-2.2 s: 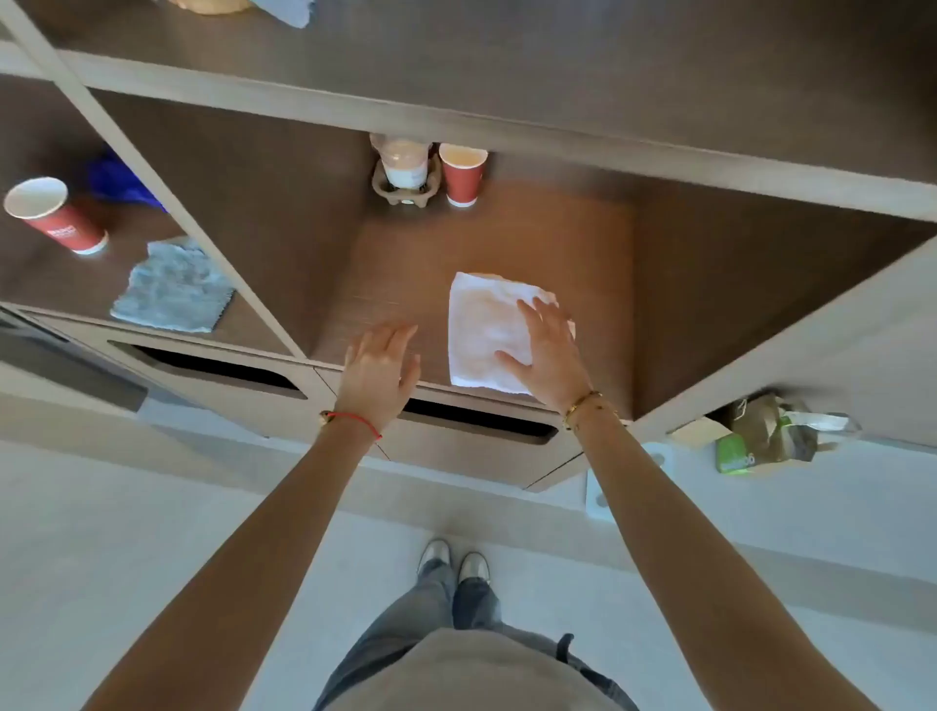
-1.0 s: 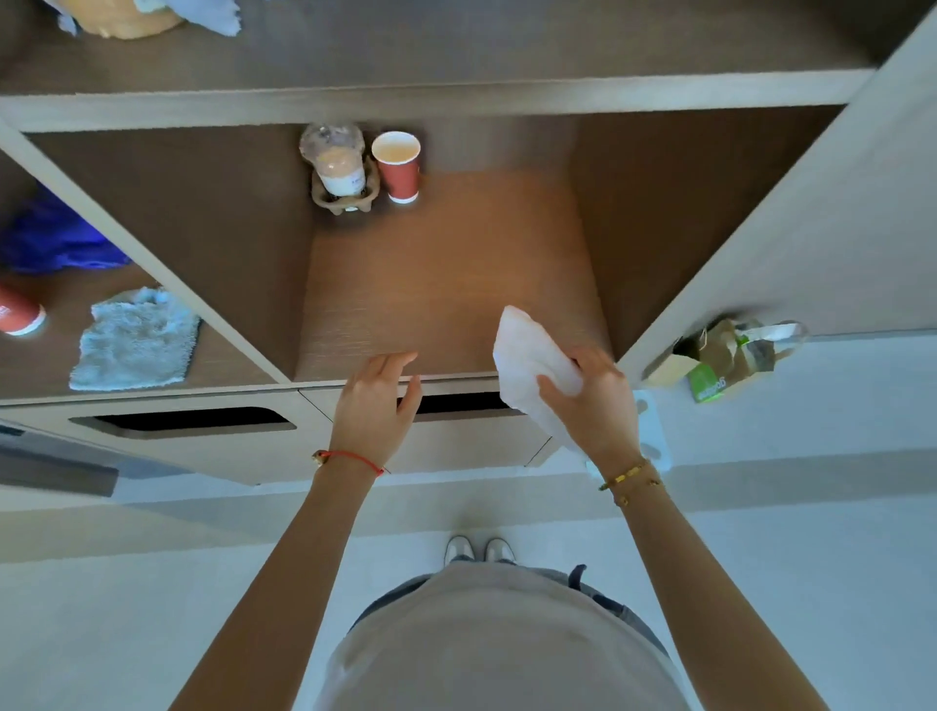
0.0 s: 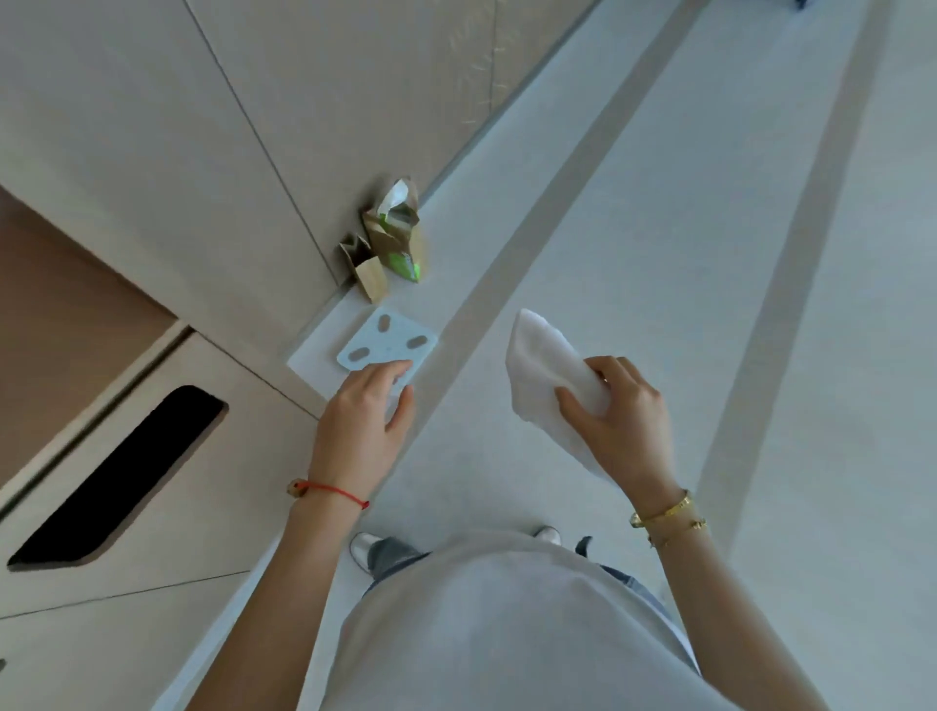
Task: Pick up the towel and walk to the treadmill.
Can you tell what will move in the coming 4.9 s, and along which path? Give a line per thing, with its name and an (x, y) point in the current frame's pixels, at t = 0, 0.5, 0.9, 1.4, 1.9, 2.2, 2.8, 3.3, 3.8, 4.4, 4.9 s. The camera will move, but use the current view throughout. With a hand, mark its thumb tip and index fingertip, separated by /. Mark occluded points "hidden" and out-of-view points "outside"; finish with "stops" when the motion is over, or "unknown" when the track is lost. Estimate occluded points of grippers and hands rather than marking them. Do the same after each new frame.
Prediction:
white towel: (550, 380) (866, 421) outside outside outside outside outside outside outside outside outside
left hand: (405, 390)/(407, 367) (715, 351)/(718, 336) (926, 297)/(930, 292) outside outside outside outside outside outside outside outside
right hand: (562, 392)/(580, 376) (874, 438)/(901, 435) outside outside outside outside outside outside outside outside outside

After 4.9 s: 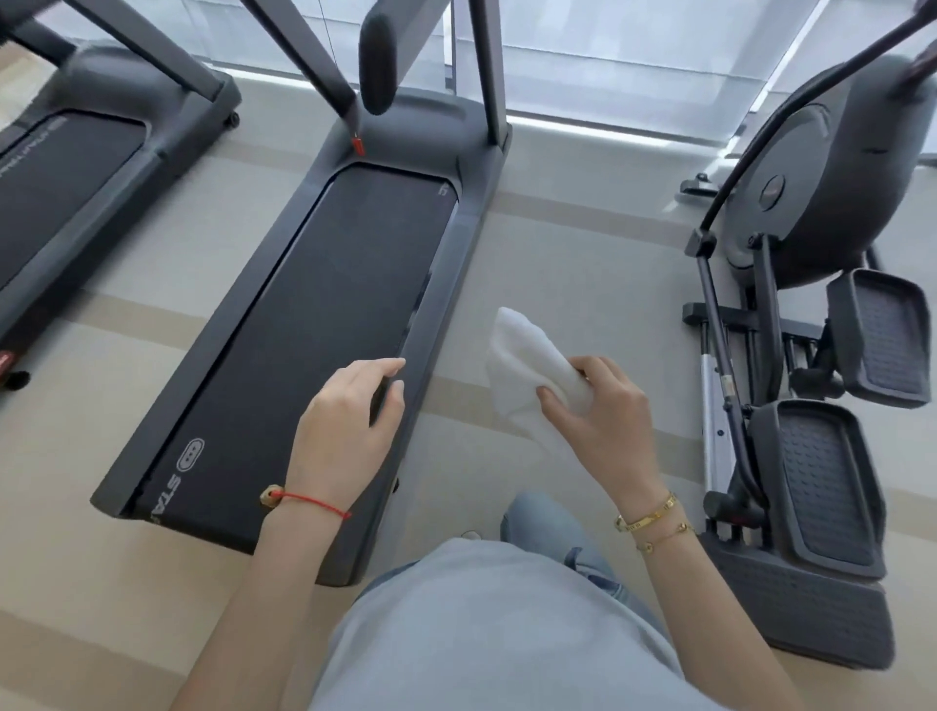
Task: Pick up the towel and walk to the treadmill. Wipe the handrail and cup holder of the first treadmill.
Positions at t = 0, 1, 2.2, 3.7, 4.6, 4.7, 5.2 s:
white towel: (533, 378) outside outside outside (375, 10) (381, 7) outside
left hand: (393, 385)/(399, 365) (389, 50)/(379, 41) (363, 12)/(366, 25) (369, 14)/(361, 12) (374, 36)/(366, 37) (374, 35)/(362, 32) (374, 33)/(357, 32)
right hand: (545, 389)/(563, 376) outside outside outside/(375, 5) outside/(363, 18) outside/(362, 12) outside

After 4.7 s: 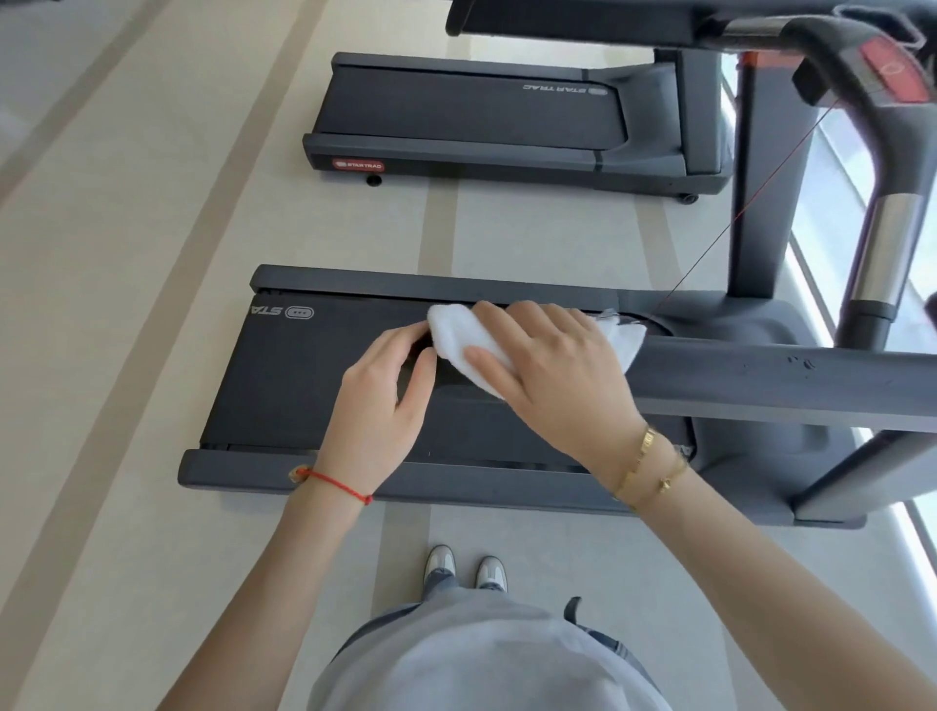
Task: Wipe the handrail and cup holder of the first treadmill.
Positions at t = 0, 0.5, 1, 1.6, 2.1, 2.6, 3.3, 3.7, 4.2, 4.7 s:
white towel: (486, 342) (521, 346) (516, 348) (535, 344) (631, 353) (792, 364) (787, 362) (785, 368) (701, 350) (527, 335)
left hand: (425, 350)/(437, 329) (426, 349)/(437, 324) (434, 351)/(440, 320) (469, 351)/(478, 319) (549, 358)/(556, 331) (687, 359)/(685, 342) (706, 346)/(701, 341) (705, 349)/(701, 341) (617, 339)/(617, 332) (469, 330)/(477, 326)
right hand: (476, 337)/(490, 315) (513, 336)/(533, 324) (500, 346)/(524, 320) (524, 331)/(548, 335) (631, 342)/(645, 339) (799, 354)/(795, 356) (803, 363)/(779, 344) (804, 378)/(770, 338) (715, 364)/(693, 337) (522, 347)/(536, 321)

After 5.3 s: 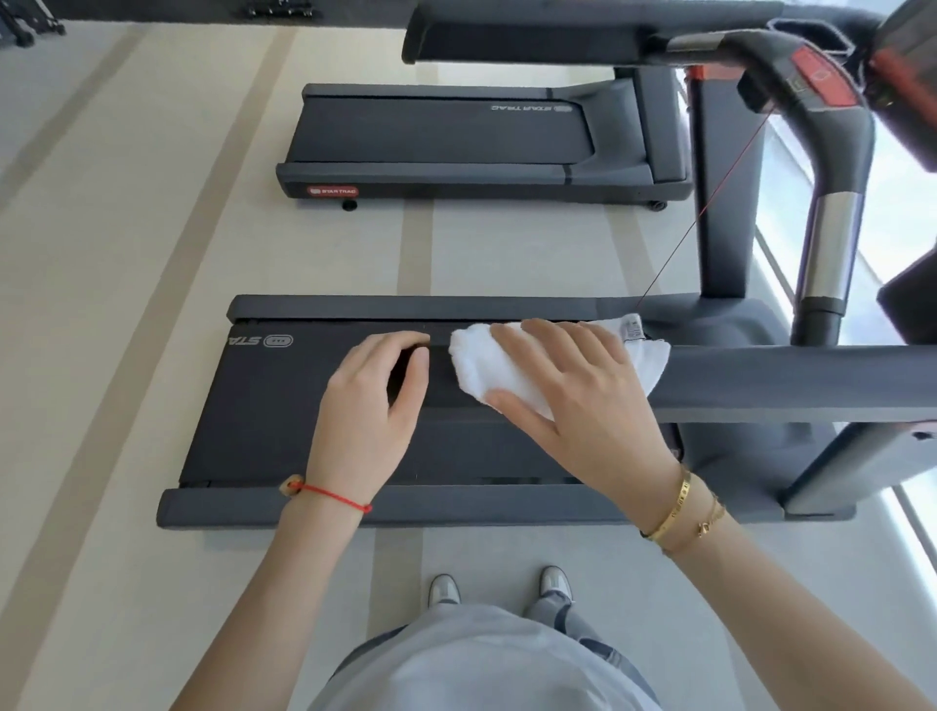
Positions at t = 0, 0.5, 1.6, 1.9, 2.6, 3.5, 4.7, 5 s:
white towel: (512, 367) (497, 359) (929, 356) outside outside outside outside (871, 359)
left hand: (415, 353)/(426, 340) (425, 352)/(446, 349) (821, 345)/(810, 348) (860, 341)/(847, 350) (861, 343)/(834, 358) outside (881, 366)/(862, 356) (769, 359)/(757, 353)
right hand: (494, 381)/(506, 335) (485, 353)/(506, 334) (912, 367)/(912, 339) outside outside/(919, 357) outside outside/(905, 337) (877, 358)/(848, 342)

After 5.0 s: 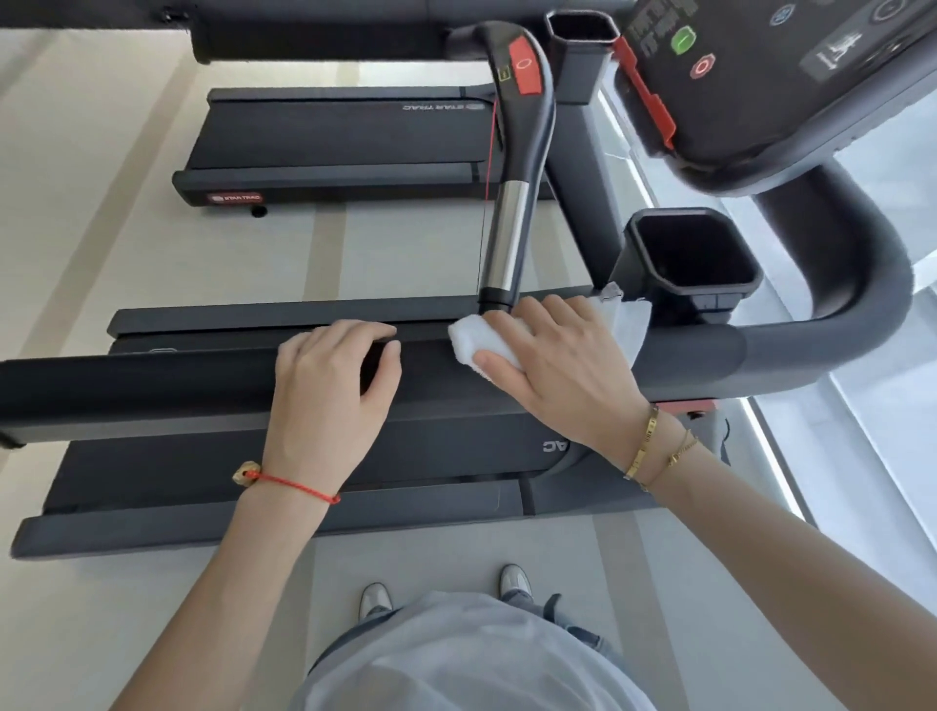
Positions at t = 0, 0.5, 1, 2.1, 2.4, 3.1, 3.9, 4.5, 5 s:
white towel: (504, 342) (472, 345) (284, 363) (154, 361) (70, 359) (256, 354) (602, 337) (725, 321) (860, 186)
left hand: (385, 348)/(388, 342) (299, 356)/(311, 344) (177, 356)/(192, 349) (21, 362)/(53, 346) outside/(30, 352) (153, 356)/(178, 347) (503, 334)/(510, 320) (640, 308)/(636, 295) (651, 252)/(645, 239)
right hand: (481, 341)/(504, 325) (425, 346)/(448, 327) (253, 377)/(285, 331) (117, 369)/(165, 329) (26, 368)/(95, 333) (231, 355)/(283, 339) (571, 361)/(597, 320) (730, 339)/(720, 318) (859, 191)/(862, 182)

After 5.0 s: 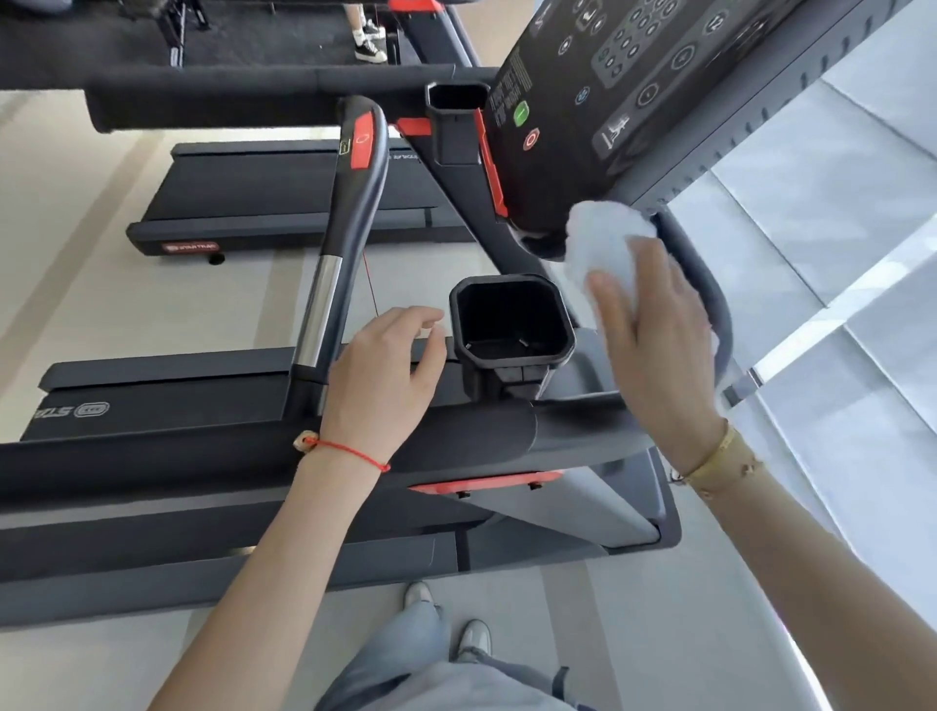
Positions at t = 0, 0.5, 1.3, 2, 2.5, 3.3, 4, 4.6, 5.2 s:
white towel: (612, 264) (550, 312) (491, 300) (485, 298) (532, 305) (531, 302) (502, 300) (541, 309) (493, 298)
left hand: (433, 328)/(440, 312) (444, 305)/(441, 279) (461, 309)/(455, 286) (462, 311)/(462, 292) stops
right hand: (604, 270)/(621, 258) (537, 332)/(565, 285) (482, 281)/(481, 260) (488, 300)/(474, 260) (530, 313)/(538, 265) (528, 310)/(540, 268) (507, 299)/(494, 260) (536, 315)/(554, 274) (494, 297)/(481, 252)

